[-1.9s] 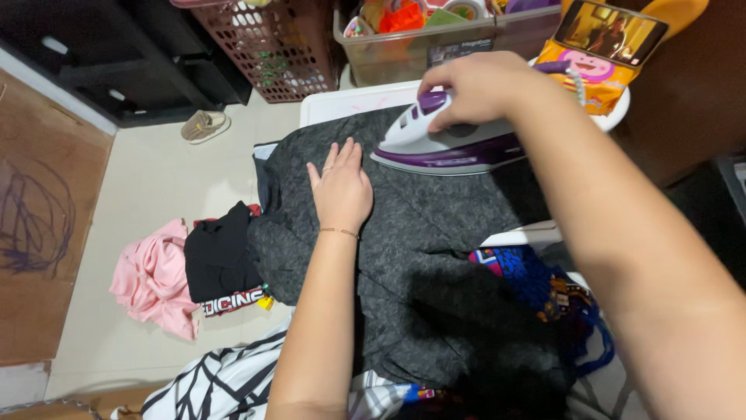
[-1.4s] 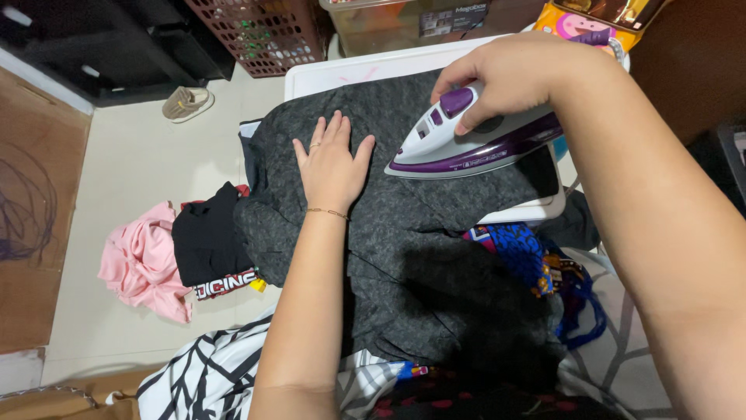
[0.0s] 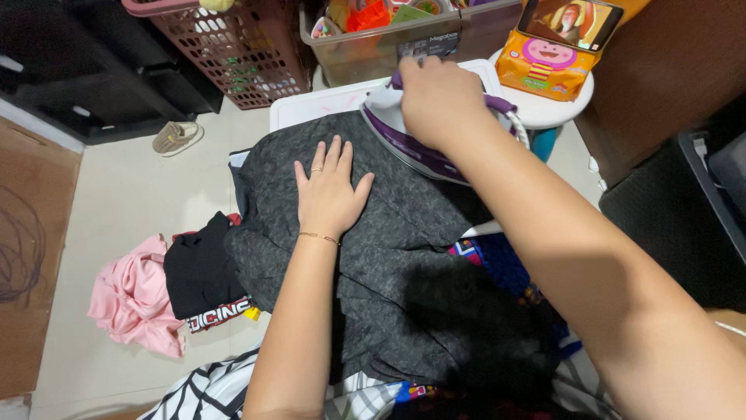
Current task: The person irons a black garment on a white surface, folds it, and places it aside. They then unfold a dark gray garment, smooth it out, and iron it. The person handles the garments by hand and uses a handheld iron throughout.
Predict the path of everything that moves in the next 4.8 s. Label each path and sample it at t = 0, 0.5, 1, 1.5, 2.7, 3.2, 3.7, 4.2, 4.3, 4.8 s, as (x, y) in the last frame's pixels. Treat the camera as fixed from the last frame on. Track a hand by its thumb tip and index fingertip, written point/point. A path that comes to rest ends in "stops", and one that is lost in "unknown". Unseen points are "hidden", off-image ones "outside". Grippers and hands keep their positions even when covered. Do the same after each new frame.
purple and white iron: (429, 142) (473, 149) (501, 141) (512, 138) (483, 156) (420, 131) (451, 120) (531, 113) (544, 111) (596, 152)
left hand: (370, 176)/(346, 142) (372, 175)/(348, 141) (375, 175)/(350, 141) (375, 174)/(350, 140) (361, 172)/(334, 144) (361, 174)/(335, 146) (362, 172)/(334, 143) (368, 169)/(337, 140) (369, 169)/(337, 140) (417, 164)/(388, 127)
right hand: (414, 101)/(413, 74) (473, 98)/(478, 77) (494, 89)/(513, 64) (497, 89)/(521, 64) (467, 136)/(458, 99) (395, 107)/(399, 73) (423, 92)/(435, 63) (510, 79)/(524, 38) (533, 85)/(544, 43) (613, 174)/(612, 148)

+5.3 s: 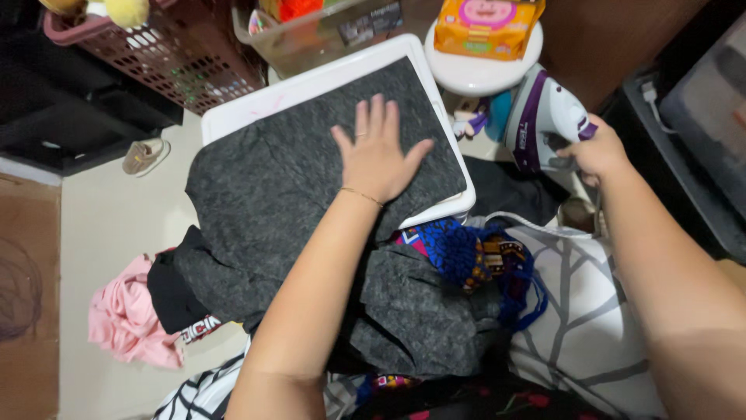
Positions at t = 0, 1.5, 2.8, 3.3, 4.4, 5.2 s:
purple and white iron: (548, 124) (522, 158) stops
dark gray mottled shirt: (332, 210) (328, 190) (330, 241) (352, 234) (337, 243) (318, 246)
left hand: (433, 145)/(393, 101) (475, 157)/(445, 98) (277, 220)/(234, 199) (345, 180)/(299, 151) (165, 218)/(161, 194) (234, 292)/(220, 308)
right hand: (560, 156)/(564, 121) (555, 186)/(550, 167) (421, 153)/(439, 145) (510, 145)/(526, 143) (346, 204)/(339, 164) (345, 202)/(336, 158)

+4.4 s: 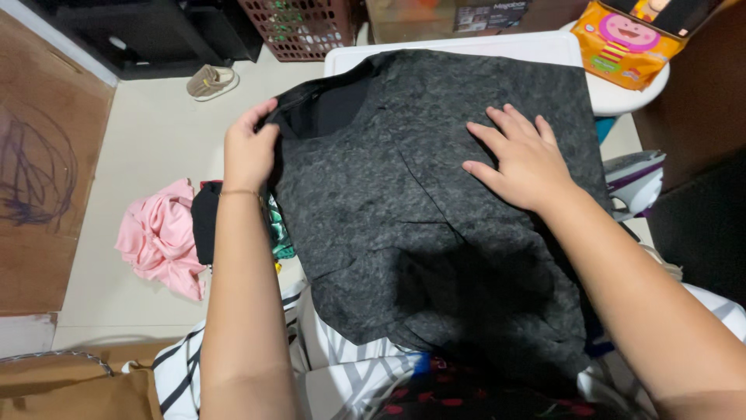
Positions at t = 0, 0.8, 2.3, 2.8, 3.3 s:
dark gray mottled shirt: (437, 204) (431, 200) (416, 198) (416, 204) (436, 205)
left hand: (273, 129)/(274, 105) (335, 219)/(316, 230) (214, 262)/(198, 240) (336, 234)/(325, 212) (398, 197)/(380, 160)
right hand: (469, 168)/(473, 128) (470, 166)/(472, 121) (480, 163)/(483, 117) (481, 165)/(483, 116) (531, 178)/(538, 147)

